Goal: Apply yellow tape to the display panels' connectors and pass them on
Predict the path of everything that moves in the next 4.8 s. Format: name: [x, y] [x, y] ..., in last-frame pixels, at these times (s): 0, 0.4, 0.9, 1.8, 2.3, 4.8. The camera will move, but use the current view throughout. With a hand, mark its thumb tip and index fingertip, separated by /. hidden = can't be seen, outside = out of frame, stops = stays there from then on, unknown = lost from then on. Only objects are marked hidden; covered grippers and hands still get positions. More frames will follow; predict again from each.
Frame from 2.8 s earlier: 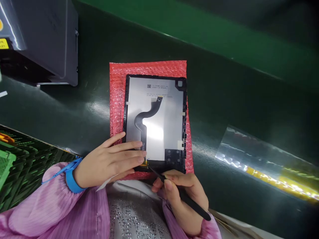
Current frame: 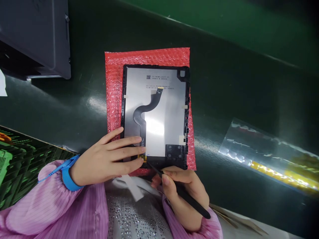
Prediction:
black tweezers: [179, 190] [196, 191] [181, 150] [158, 89] [318, 82] outside
display panel with flex cable: [156, 117] [155, 117] [153, 119] [148, 119] [165, 96] hidden
red bubble-wrap bag: [150, 112] [150, 112] [149, 115] [143, 117] [159, 98] hidden
red bubble-wrap bag: hidden hidden outside outside outside [179, 129]
white tape strip: [133, 188] [141, 178] [166, 214] [139, 122] [145, 92] hidden
small yellow tape piece: [143, 157] [142, 158] [141, 159] [141, 159] [155, 133] hidden
left hand: [131, 164]/[141, 164] [132, 165]/[146, 159] [148, 220]/[159, 223] [131, 152]/[137, 139] [142, 149]/[168, 134] [145, 136]/[163, 108]
right hand: [160, 177]/[165, 180] [186, 182]/[188, 180] unknown

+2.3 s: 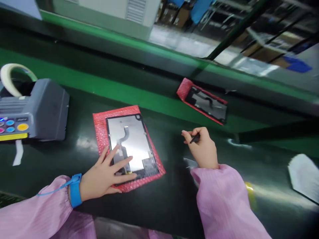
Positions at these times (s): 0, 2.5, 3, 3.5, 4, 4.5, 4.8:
black tweezers: [196, 137] [231, 211] [199, 215] [185, 208] [183, 205] [174, 200] [174, 199]
display panel with flex cable: [131, 147] [106, 65] [106, 65] [106, 65] hidden hidden hidden
red bubble-wrap bag: [128, 148] [120, 75] [120, 75] [120, 75] [120, 75] hidden hidden
display panel with flex cable: [207, 104] [207, 104] [207, 104] [207, 104] [207, 104] [148, 149] [149, 150]
red bubble-wrap bag: [200, 100] [143, 168] [143, 167] [143, 167] [143, 167] [146, 163] [147, 161]
white tape strip: [18, 153] [18, 153] [18, 153] [18, 153] [31, 152] [138, 202] [140, 196]
small yellow tape piece: hidden [202, 187] [169, 194] [157, 193] [156, 192] [150, 186] [146, 182]
left hand: [121, 190]/[137, 174] [120, 178]/[128, 157] unknown
right hand: [182, 132]/[193, 137] [215, 193]/[211, 199] [185, 201]/[184, 208] [172, 198]/[173, 208] [167, 193]/[167, 203] [157, 187]/[158, 196] [155, 186]/[157, 193]

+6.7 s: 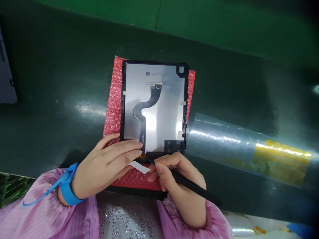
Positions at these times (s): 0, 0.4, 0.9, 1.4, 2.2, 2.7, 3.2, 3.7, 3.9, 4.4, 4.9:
black tweezers: [183, 181] [183, 181] [185, 182] [185, 183] [182, 182] [182, 182] [181, 182] [197, 208] [214, 165] [159, 121] [160, 79]
display panel with flex cable: [155, 112] [154, 112] [155, 111] [155, 111] [155, 111] [155, 111] [155, 111] [152, 114] [152, 114] [143, 112] [143, 110]
white tape strip: [140, 167] [140, 168] [140, 167] [140, 167] [143, 172] [145, 175] [145, 174] [170, 225] [160, 154] [127, 112] [128, 106]
left hand: [132, 161]/[141, 154] [132, 161]/[140, 154] [132, 161]/[141, 153] [132, 159]/[141, 154] [130, 160]/[141, 157] [127, 158]/[141, 159] [127, 158]/[141, 158] [152, 218]/[150, 223] outside/[164, 228] [121, 136]/[132, 130] [124, 137]/[131, 129]
right hand: [154, 164]/[158, 172] [154, 163]/[158, 169] [155, 165]/[159, 172] [155, 165]/[159, 171] [154, 163]/[157, 170] [153, 162]/[157, 168] [155, 161]/[159, 167] [163, 229]/outside [156, 155]/[190, 166] [133, 117]/[150, 120] [131, 91]/[154, 83]

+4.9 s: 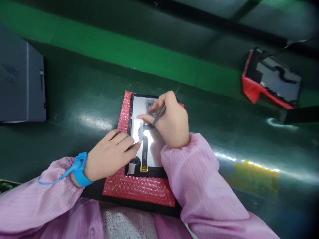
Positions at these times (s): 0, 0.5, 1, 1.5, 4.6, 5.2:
black tweezers: [162, 110] [258, 120] [280, 69] outside [192, 166] [178, 161]
display panel with flex cable: [152, 135] [171, 87] outside outside outside hidden
red bubble-wrap bag: [146, 150] [160, 108] outside stops
display panel with flex cable: [274, 77] [274, 77] [283, 51] [259, 97] [151, 116] [153, 112]
red bubble-wrap bag: [264, 86] [264, 86] [254, 66] [227, 148] [152, 151] [152, 151]
white tape strip: [141, 131] [153, 88] outside outside outside hidden
white tape strip: hidden hidden hidden hidden [36, 138] [132, 143]
small yellow tape piece: hidden hidden hidden hidden [153, 148] [144, 145]
left hand: [132, 153]/[138, 146] [158, 128]/[175, 117] [203, 105]/[217, 105] [210, 106]/[199, 100] [58, 146]/[73, 153] [129, 145]/[143, 141]
right hand: [140, 116]/[158, 113] [241, 114]/[256, 118] [262, 64]/[281, 66] outside [175, 148]/[179, 162] [160, 149]/[166, 160]

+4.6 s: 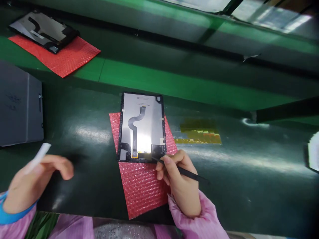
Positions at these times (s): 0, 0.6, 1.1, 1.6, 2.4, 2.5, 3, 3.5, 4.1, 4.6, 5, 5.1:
black tweezers: [181, 171] [169, 167] [166, 166] [166, 167] [167, 169] [167, 169] [166, 167] [173, 168] [183, 168] [148, 121] [145, 119] [145, 119]
display panel with flex cable: [142, 128] [144, 124] [144, 122] [144, 122] [144, 121] [144, 121] [145, 121] [144, 121] [141, 123] [136, 123] stops
white tape strip: [38, 157] [128, 149] [127, 155] [129, 154] [131, 160] [134, 160] [135, 161] [139, 162] [155, 167] [110, 108] [115, 113] [116, 113]
small yellow tape piece: [147, 157] [139, 155] [137, 157] stops
left hand: [59, 163]/[72, 169] [124, 156]/[137, 152] [125, 158]/[138, 150] [125, 158]/[138, 150] [125, 158]/[137, 154] [126, 158]/[136, 157] [125, 161]/[136, 158] [135, 168]/[141, 163] [143, 193]/[149, 189] [117, 132]/[123, 133] [123, 141]/[131, 133] [123, 142]/[131, 133]
right hand: [165, 155]/[171, 168] [153, 157]/[159, 168] [150, 159]/[156, 165] [149, 158]/[155, 165] [149, 160]/[155, 166] [148, 160]/[155, 166] [147, 158]/[152, 164] unknown

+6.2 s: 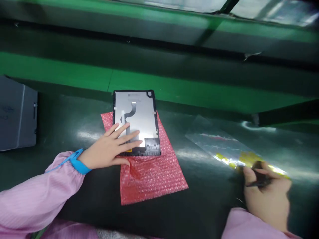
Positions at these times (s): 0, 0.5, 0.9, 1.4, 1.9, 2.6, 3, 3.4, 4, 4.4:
black tweezers: [260, 181] [251, 174] [244, 162] [211, 161] [214, 162] [214, 163] [214, 164] [236, 173] [222, 161] [210, 158]
display panel with flex cable: [136, 123] [121, 63] [84, 58] stops
red bubble-wrap bag: [145, 157] [141, 73] [113, 65] stops
clear sheet with yellow tape pieces: [237, 151] [238, 157] [207, 143] [194, 138] [193, 138] [191, 141] stops
white tape strip: [123, 121] [114, 69] [84, 65] stops
white tape strip: hidden hidden hidden hidden hidden hidden hidden outside outside [90, 140]
left hand: [130, 163]/[141, 142] [156, 78]/[146, 59] [168, 149]/[180, 136] [166, 167]/[176, 158] [165, 167]/[176, 158] [137, 158]/[148, 146] [137, 161]/[145, 147] [92, 167]/[102, 156] outside/[0, 172] [93, 143]/[100, 133]
right hand: [236, 168]/[251, 174] [238, 163]/[241, 165] [235, 148]/[223, 145] [198, 149]/[201, 157] [198, 148]/[201, 157] [198, 150]/[203, 157] [200, 153]/[206, 159] [224, 162]/[218, 149] [209, 153]/[213, 147] [205, 151]/[203, 144]

